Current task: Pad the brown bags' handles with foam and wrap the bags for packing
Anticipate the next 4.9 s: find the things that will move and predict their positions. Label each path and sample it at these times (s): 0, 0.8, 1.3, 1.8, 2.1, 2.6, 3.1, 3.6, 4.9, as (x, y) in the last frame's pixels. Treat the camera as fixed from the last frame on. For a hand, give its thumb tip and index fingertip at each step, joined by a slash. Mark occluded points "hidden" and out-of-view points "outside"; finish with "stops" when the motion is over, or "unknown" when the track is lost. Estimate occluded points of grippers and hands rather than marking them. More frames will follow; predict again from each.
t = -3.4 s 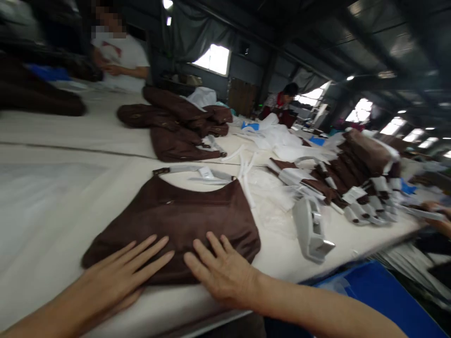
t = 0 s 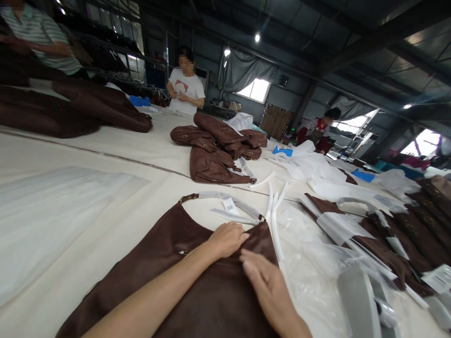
brown shoulder bag: (187, 280) (202, 258) (205, 256) (204, 255) (205, 254) (204, 255) (202, 259) (198, 268) (168, 261)
left hand: (252, 230)/(248, 237) (231, 198)/(236, 196) (230, 197)/(232, 187) (229, 196)/(231, 185) (228, 195)/(230, 184) (227, 194)/(230, 183) (229, 195)/(231, 183) (238, 208)/(240, 197) (253, 250)/(242, 245)
right hand: (247, 262)/(240, 250) (256, 213)/(251, 211) (250, 213)/(245, 210) (256, 216)/(256, 216) (251, 219)/(251, 219) (251, 218)/(250, 216) (252, 217)/(250, 211) (262, 206)/(260, 206) (263, 326)/(246, 321)

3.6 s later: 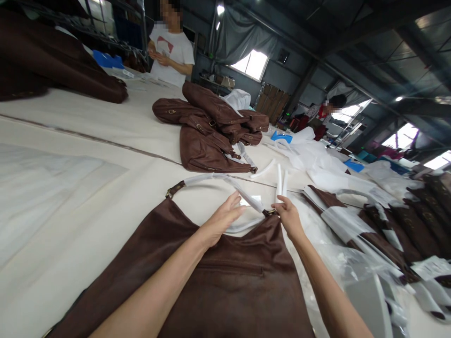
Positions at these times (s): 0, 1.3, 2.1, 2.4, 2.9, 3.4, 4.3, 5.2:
brown shoulder bag: (197, 282) (159, 287) outside outside outside outside outside outside
small white foam sheet: hidden hidden hidden hidden (387, 309) outside outside outside
left hand: (246, 208)/(245, 193) (263, 257)/(248, 249) (245, 264)/(241, 265) (250, 245)/(236, 261) (244, 241)/(236, 241) (242, 239)/(239, 242) (275, 268)/(255, 257) (278, 279)/(271, 280)
right hand: (271, 204)/(267, 202) outside (331, 258)/(326, 259) (332, 260)/(326, 259) (404, 320)/(396, 304) (405, 337)/(383, 307) outside unknown

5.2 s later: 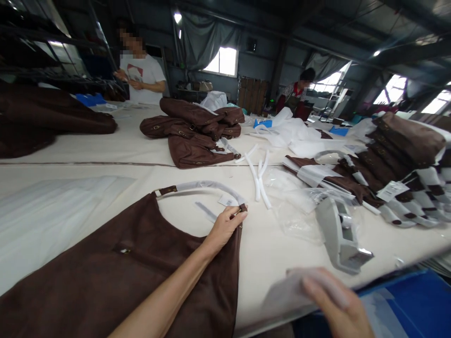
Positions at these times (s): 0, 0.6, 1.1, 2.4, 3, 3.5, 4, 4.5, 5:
brown shoulder bag: (123, 286) (143, 254) (126, 275) (119, 289) (110, 297) (124, 278) (150, 262) (155, 254) (145, 263)
small white foam sheet: (253, 255) (254, 231) (280, 200) (248, 221) (252, 207) (236, 212) (231, 206) (235, 207) (237, 212)
left hand: (246, 212)/(246, 218) (239, 209)/(242, 205) (238, 209)/(243, 207) (242, 214)/(231, 207) (251, 206)/(247, 207) (245, 200)/(242, 205) (228, 190)/(231, 202) (238, 196)/(245, 205) (242, 197)/(243, 208)

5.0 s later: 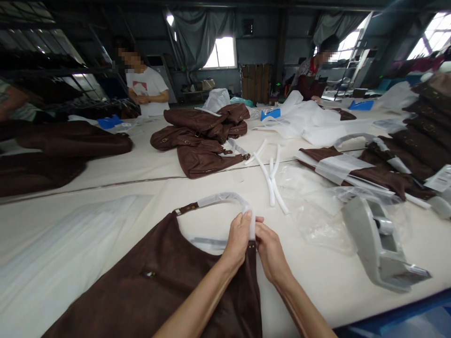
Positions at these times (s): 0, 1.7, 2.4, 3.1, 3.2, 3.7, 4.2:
brown shoulder bag: (162, 296) (259, 246) (207, 249) (176, 261) (176, 260) (185, 259) (175, 257)
small white foam sheet: (250, 226) (262, 219) (263, 223) (261, 226) (261, 226) (260, 227) (255, 225)
piece of clear tape: hidden hidden (407, 291) (262, 226) (262, 226) (263, 230) (258, 228)
left hand: (254, 210)/(257, 219) (264, 219)/(264, 230) (269, 221)/(265, 230) (262, 223)/(261, 236) (261, 223)/(262, 236) (262, 225)/(264, 240) (256, 221)/(261, 233)
right hand: (254, 225)/(249, 228) (397, 237)/(396, 247) (404, 288)/(416, 311) (263, 227)/(271, 236) (263, 227)/(271, 235) (268, 231)/(269, 238) (258, 226)/(259, 234)

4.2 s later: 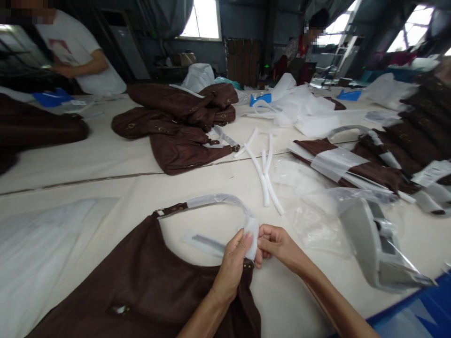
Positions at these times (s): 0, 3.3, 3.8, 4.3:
brown shoulder bag: (144, 300) hidden hidden (201, 302)
right hand: (255, 239)/(256, 246) (321, 201)/(317, 204) (329, 203)/(322, 200) (351, 228)/(340, 215)

